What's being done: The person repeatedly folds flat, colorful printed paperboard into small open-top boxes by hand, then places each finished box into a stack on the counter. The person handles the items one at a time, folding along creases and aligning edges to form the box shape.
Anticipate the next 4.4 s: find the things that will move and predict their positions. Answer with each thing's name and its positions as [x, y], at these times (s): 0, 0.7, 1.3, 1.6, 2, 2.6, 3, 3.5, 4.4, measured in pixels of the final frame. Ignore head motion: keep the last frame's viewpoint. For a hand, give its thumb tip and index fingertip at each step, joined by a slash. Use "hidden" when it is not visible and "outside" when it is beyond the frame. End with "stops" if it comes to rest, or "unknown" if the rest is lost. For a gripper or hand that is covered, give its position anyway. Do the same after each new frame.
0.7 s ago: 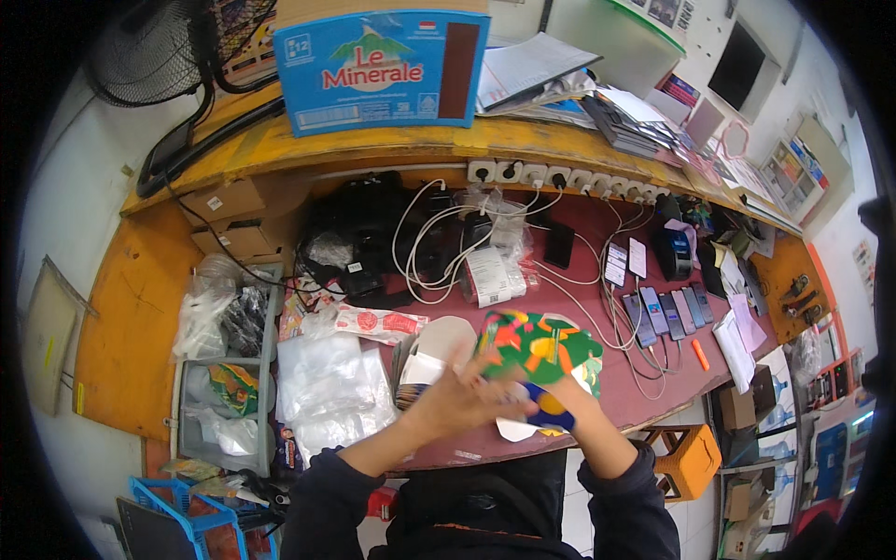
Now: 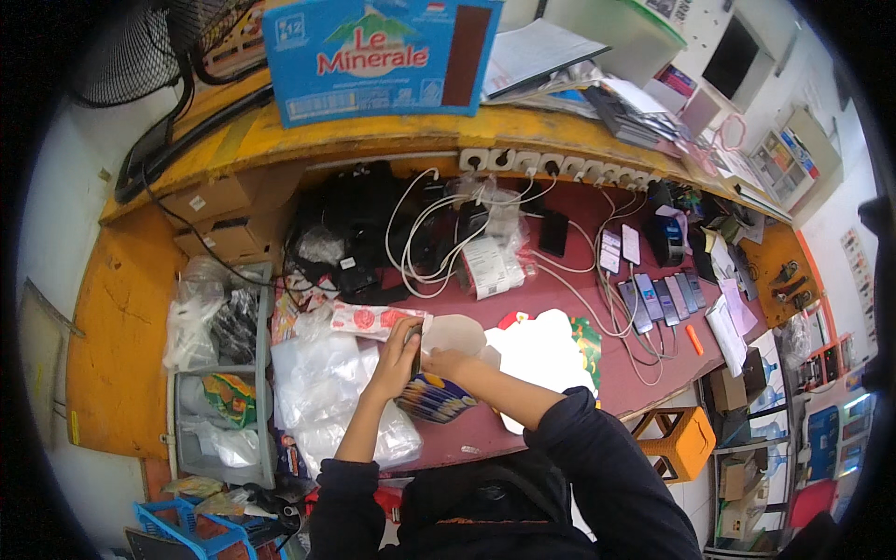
green, yellow and blue folding paperboard box: [540, 361] [534, 365] [540, 371] [563, 394] [572, 394] [574, 400] [571, 424] [570, 448] [563, 430]
left hand: [416, 335]/[420, 321] [533, 419]/[529, 401] [553, 387]/[548, 386] [575, 396]/[574, 389] [551, 371]/[566, 375] [547, 412]/[573, 398] [546, 439]/[565, 424] [551, 433]/[569, 422] [548, 401]/[576, 401]
right hand: [430, 376]/[421, 362] [591, 405]/[592, 392] [599, 410]/[608, 393] [580, 401]/[591, 379] [590, 423]/[598, 426] [601, 426]/[617, 408] [611, 409]/[615, 375] [617, 434]/[609, 433] [593, 429]/[590, 428]

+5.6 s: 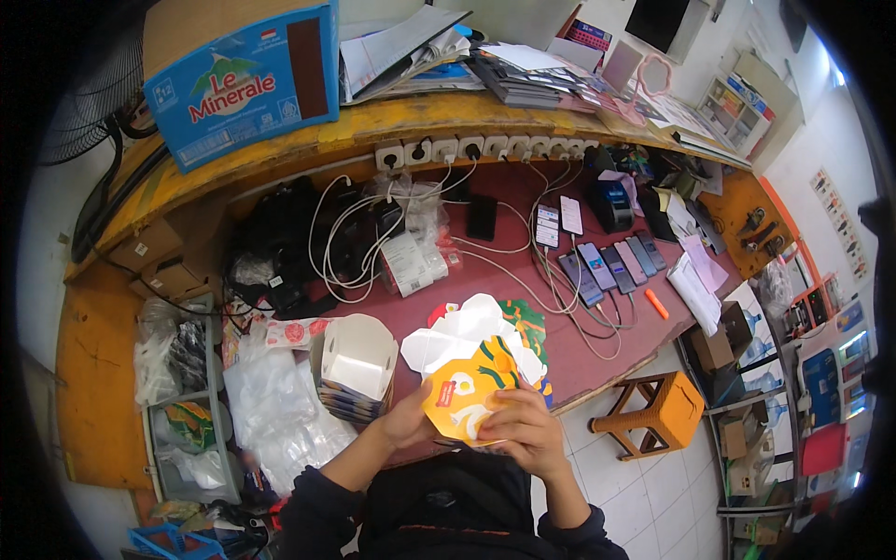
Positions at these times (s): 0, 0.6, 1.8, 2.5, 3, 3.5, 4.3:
green, yellow and blue folding paperboard box: [472, 395] [466, 387] [454, 402] [475, 434] [479, 375] [461, 376] [389, 326]
left hand: [448, 388]/[476, 385] [451, 404]/[472, 380] [422, 413]/[440, 379] [452, 434]/[472, 408] [499, 426]/[507, 413] [442, 426]/[442, 392] [351, 357]/[312, 305]
right hand: [497, 432]/[499, 420] [498, 420]/[511, 402] [553, 396]/[560, 379] [518, 426]/[500, 425] [518, 381]/[521, 358] [494, 359]/[502, 342] [367, 334]/[350, 315]

